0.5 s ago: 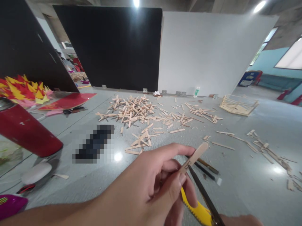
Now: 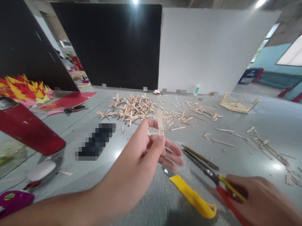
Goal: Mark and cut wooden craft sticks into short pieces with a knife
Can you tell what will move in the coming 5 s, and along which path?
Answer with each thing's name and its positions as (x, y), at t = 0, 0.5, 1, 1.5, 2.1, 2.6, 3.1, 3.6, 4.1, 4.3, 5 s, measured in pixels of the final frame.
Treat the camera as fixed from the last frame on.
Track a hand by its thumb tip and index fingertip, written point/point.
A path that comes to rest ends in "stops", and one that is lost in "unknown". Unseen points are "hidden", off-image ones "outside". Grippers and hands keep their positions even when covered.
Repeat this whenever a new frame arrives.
wooden craft stick: (160, 124) (149, 117) (171, 156) (172, 159) (171, 161) (171, 160) (171, 161) (171, 161) (172, 161) (172, 161) (172, 158)
slim gold craft knife: (201, 158) (201, 158) (193, 155) (187, 149) (174, 152) (175, 154) (177, 155) (177, 157) (180, 159) stops
left hand: (167, 133)/(164, 135) (155, 118)/(151, 113) (170, 149)/(168, 151) (167, 158)/(167, 164) (167, 158)/(165, 166) (168, 159)/(165, 167) (169, 160)/(166, 169) (169, 160)/(166, 169) stops

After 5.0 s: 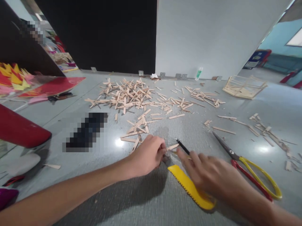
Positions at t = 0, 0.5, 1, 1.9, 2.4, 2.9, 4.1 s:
wooden craft stick: (170, 148) (170, 148) (174, 134) (176, 126) (180, 133) (181, 139) (184, 127)
slim gold craft knife: (180, 158) (181, 159) (200, 141) (193, 153) (201, 153) (202, 152) hidden
left hand: (166, 152)/(164, 160) (167, 149)/(165, 158) (184, 139)/(177, 143) (175, 146)/(167, 165) (176, 149)/(169, 166) (179, 153)/(172, 169) (175, 140)/(170, 156)
right hand: (200, 163)/(181, 151) (195, 159)/(180, 147) (211, 152)/(189, 135) (200, 156)/(179, 147) (193, 157)/(178, 162) (201, 156)/(193, 176) unknown

